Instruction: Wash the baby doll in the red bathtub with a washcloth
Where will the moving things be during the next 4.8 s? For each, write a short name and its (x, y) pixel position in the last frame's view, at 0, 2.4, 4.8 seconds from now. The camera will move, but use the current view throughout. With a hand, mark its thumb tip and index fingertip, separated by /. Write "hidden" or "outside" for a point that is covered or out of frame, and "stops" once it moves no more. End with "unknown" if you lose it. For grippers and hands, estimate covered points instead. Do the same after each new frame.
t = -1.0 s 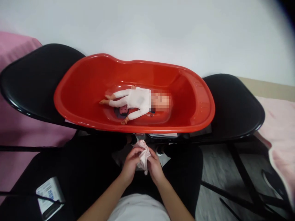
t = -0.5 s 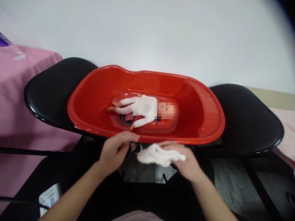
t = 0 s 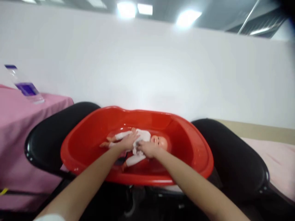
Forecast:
pale pink washcloth: (137, 147) (144, 156) (144, 145)
baby doll with white body: (138, 142) (138, 145) (143, 146)
right hand: (142, 151)/(137, 150) (150, 160)/(147, 158) (144, 141)/(142, 140)

